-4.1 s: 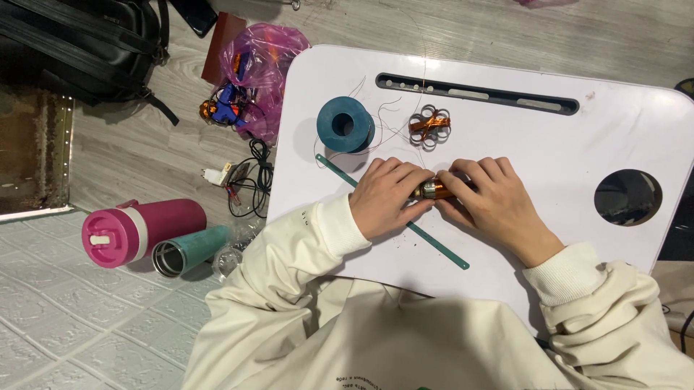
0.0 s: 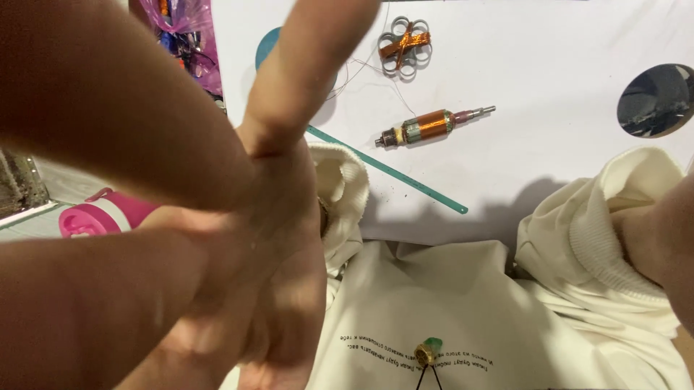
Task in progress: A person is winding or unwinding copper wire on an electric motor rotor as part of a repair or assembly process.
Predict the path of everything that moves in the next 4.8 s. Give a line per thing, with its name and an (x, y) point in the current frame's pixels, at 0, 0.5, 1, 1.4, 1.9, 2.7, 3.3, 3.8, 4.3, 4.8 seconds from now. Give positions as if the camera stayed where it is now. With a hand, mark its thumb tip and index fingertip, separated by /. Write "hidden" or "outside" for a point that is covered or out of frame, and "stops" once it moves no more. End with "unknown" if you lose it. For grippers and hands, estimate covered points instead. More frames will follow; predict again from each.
copper-wound motor rotor: (432, 126) (432, 126) (432, 126) (419, 132) (423, 132) (455, 128) (483, 106) (532, 69) outside outside
left hand: (270, 166)/(278, 155) (285, 144)/(309, 114) (378, 168)/(374, 140) (409, 150)/(403, 121) (418, 151)/(413, 120) (459, 162)/(458, 101) (468, 158)/(468, 66) (492, 124)/outside (515, 32)/outside (525, 31)/outside

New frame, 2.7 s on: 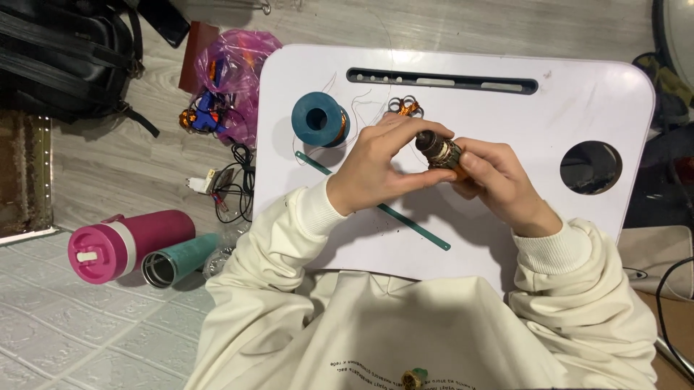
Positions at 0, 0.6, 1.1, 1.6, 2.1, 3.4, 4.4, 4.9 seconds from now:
copper-wound motor rotor: (447, 157) (466, 137) (494, 112) (492, 57) (496, 58) (491, 78) (464, 40) (470, 44)
left hand: (450, 176)/(450, 131) (457, 162)/(456, 105) (471, 135)/(476, 61) (480, 81)/outside (484, 80)/(480, 10) (478, 105)/(479, 65) (463, 83)/(461, 3) (426, 67)/(466, 7)
right hand: (462, 155)/(443, 176) (483, 121)/(474, 158) (515, 82)/(469, 133) (496, 75)/(478, 78) (513, 60)/(479, 89) (543, 48)/outside (476, 80)/(485, 86) (485, 80)/(494, 86)

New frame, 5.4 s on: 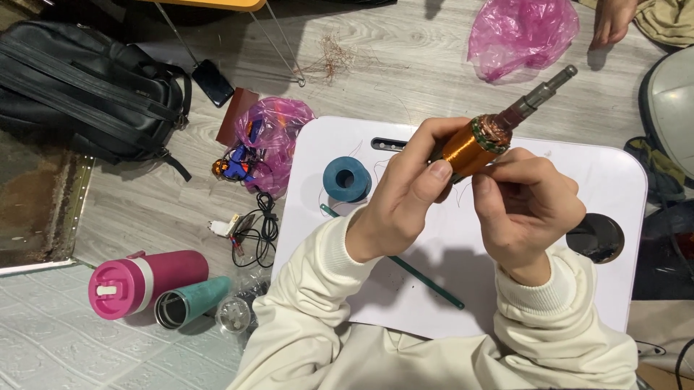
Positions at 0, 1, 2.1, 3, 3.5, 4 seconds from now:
copper-wound motor rotor: (475, 146) (471, 154) (472, 149) (468, 164) stops
left hand: (446, 164)/(471, 130) (450, 168)/(475, 139) (452, 173)/(474, 121) (454, 193)/(474, 131) (453, 194)/(469, 137) (448, 199)/(474, 135)
right hand: (482, 173)/(490, 179) (471, 183)/(480, 184) (474, 177)/(487, 183) (472, 192)/(488, 198) (468, 197)/(486, 205) (474, 197)/(487, 201)

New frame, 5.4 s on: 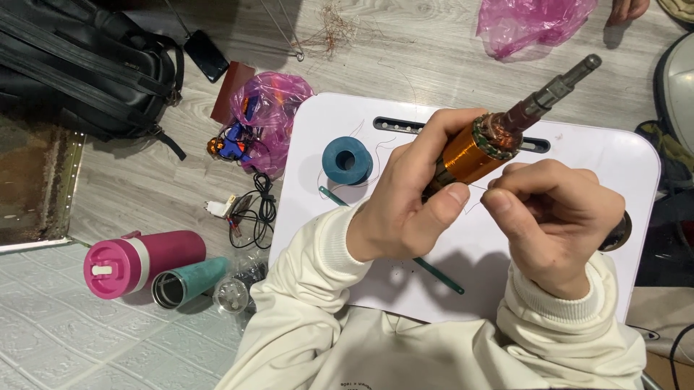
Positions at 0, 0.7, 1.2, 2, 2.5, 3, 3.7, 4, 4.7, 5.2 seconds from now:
copper-wound motor rotor: (478, 149) (477, 150) (475, 144) (474, 159) (473, 160) (488, 146) (483, 150) (482, 153) (480, 152) (488, 140)
left hand: (465, 188)/(487, 122) (459, 184)/(493, 132) (459, 181)/(484, 122) (469, 193)/(486, 142) (471, 197)/(483, 139) (457, 162)/(496, 124) (454, 170)/(497, 115) (466, 179)/(494, 119) (470, 188)/(482, 123) (467, 165)/(494, 112)
right hand: (495, 192)/(500, 197) (489, 182)/(493, 186) (489, 175)/(497, 174) (489, 180)/(498, 180) (488, 181)/(497, 180) (497, 169)/(506, 163) (483, 178)/(497, 181) (483, 182)/(498, 185) (486, 181)/(497, 180) (486, 172)/(499, 173)

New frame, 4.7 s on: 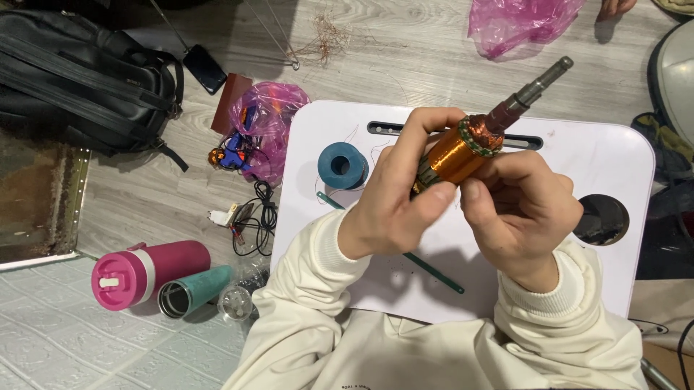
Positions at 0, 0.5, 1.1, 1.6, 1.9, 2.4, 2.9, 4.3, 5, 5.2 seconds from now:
left hand: (451, 185)/(462, 121) (447, 163)/(472, 110) (465, 186)/(465, 135) (453, 174)/(462, 135) (442, 177)/(465, 131) (446, 161)/(473, 124) (444, 167)/(466, 113) (443, 158)/(484, 118) (439, 173)/(469, 116) (446, 182)/(466, 116)
right hand: (471, 178)/(483, 177) (471, 169)/(484, 170) (459, 179)/(472, 178) (466, 166)/(476, 161) (471, 162)/(483, 159) (475, 159)/(487, 157) (470, 165)/(481, 167) (469, 170)/(485, 170) (472, 168)/(482, 159) (469, 173)/(483, 175)

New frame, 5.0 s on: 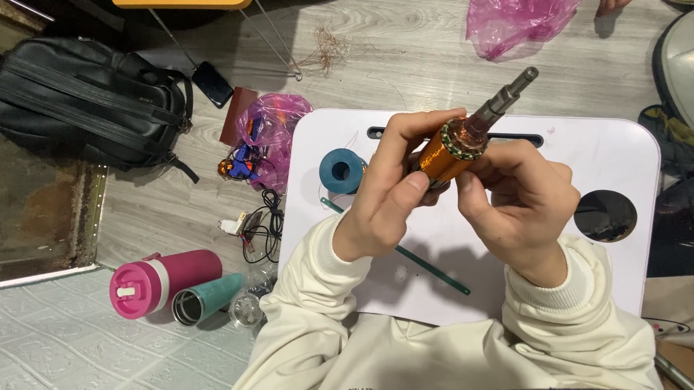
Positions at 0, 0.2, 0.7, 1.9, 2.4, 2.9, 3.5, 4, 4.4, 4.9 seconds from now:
left hand: (425, 174)/(456, 118) (433, 182)/(452, 118) (446, 185)/(450, 125) (422, 180)/(455, 126) (440, 188)/(455, 130) (441, 182)/(466, 132) (435, 181)/(465, 117) (435, 182)/(464, 124) (436, 189)/(469, 121) (439, 189)/(464, 124)
right hand: (464, 168)/(473, 159) (462, 173)/(476, 175) (457, 181)/(471, 181) (458, 182)/(470, 170) (458, 184)/(473, 180) (455, 181)/(466, 172) (462, 177)/(473, 184) (454, 181)/(468, 180) (462, 182)/(473, 184) (462, 182)/(473, 182)

